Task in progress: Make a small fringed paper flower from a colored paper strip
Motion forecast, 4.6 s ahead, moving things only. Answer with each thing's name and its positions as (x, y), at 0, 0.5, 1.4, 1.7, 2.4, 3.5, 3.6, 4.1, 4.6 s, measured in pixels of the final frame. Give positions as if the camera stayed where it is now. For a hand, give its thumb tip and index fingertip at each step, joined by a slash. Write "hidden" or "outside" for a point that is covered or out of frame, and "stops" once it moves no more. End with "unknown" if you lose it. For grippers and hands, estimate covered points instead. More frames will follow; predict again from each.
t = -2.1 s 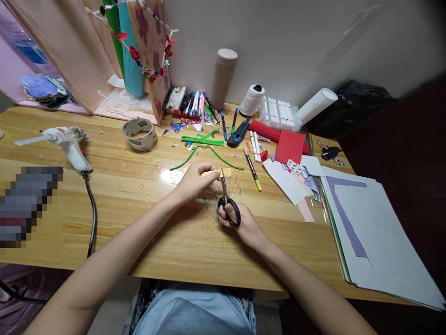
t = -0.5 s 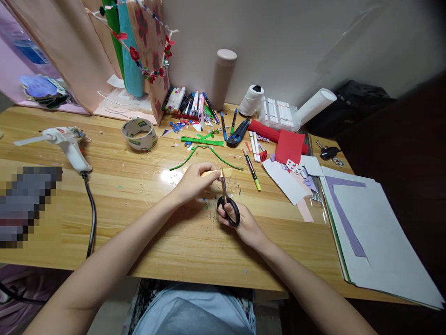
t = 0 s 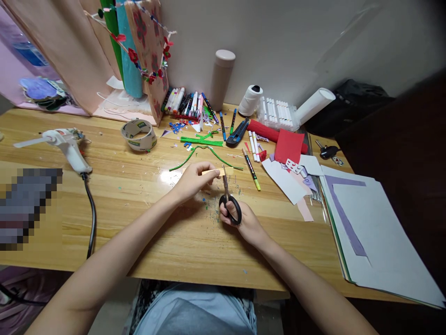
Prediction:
black-handled scissors: (227, 197) (226, 199) (226, 199) (226, 198) (225, 201) (225, 200) (225, 200) (226, 199) (256, 183)
light orange paper strip: (219, 172) (217, 174) (216, 173) (215, 173) (215, 171) (215, 173) (215, 173) (219, 171) (227, 167)
right hand: (227, 200)/(226, 215) (230, 202)/(220, 218) (229, 203)/(222, 218) (226, 202)/(224, 217) (228, 206)/(220, 220) (226, 204)/(222, 219) (225, 204)/(222, 218) (224, 203)/(225, 219) (240, 184)/(231, 192)

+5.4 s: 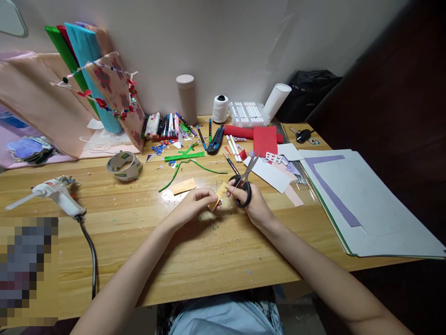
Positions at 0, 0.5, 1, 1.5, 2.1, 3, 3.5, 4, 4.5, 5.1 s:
black-handled scissors: (243, 182) (241, 182) (220, 203) (216, 207) stops
light orange paper strip: (219, 195) (218, 197) (197, 176) (206, 181) stops
left hand: (220, 198)/(218, 207) (219, 199)/(219, 201) (197, 178)/(196, 179) (206, 185)/(202, 188) (205, 189)/(200, 190) stops
right hand: (227, 187)/(228, 189) (226, 187)/(228, 191) (223, 198)/(214, 223) (216, 210)/(218, 227) (216, 211)/(217, 228) (210, 212)/(220, 223) (215, 210)/(213, 229) (213, 211)/(214, 227) (214, 211)/(214, 228) (209, 212)/(217, 225)

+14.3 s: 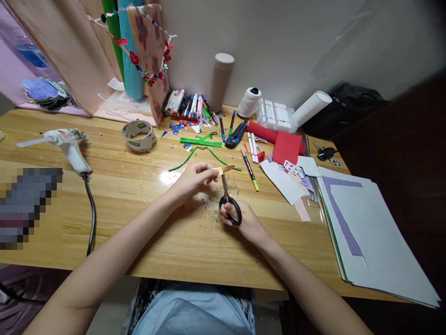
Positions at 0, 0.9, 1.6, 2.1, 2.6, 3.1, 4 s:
right hand: (223, 202)/(227, 216) (228, 203)/(221, 219) (227, 203)/(220, 219) (224, 203)/(224, 218) (228, 201)/(220, 219) stops

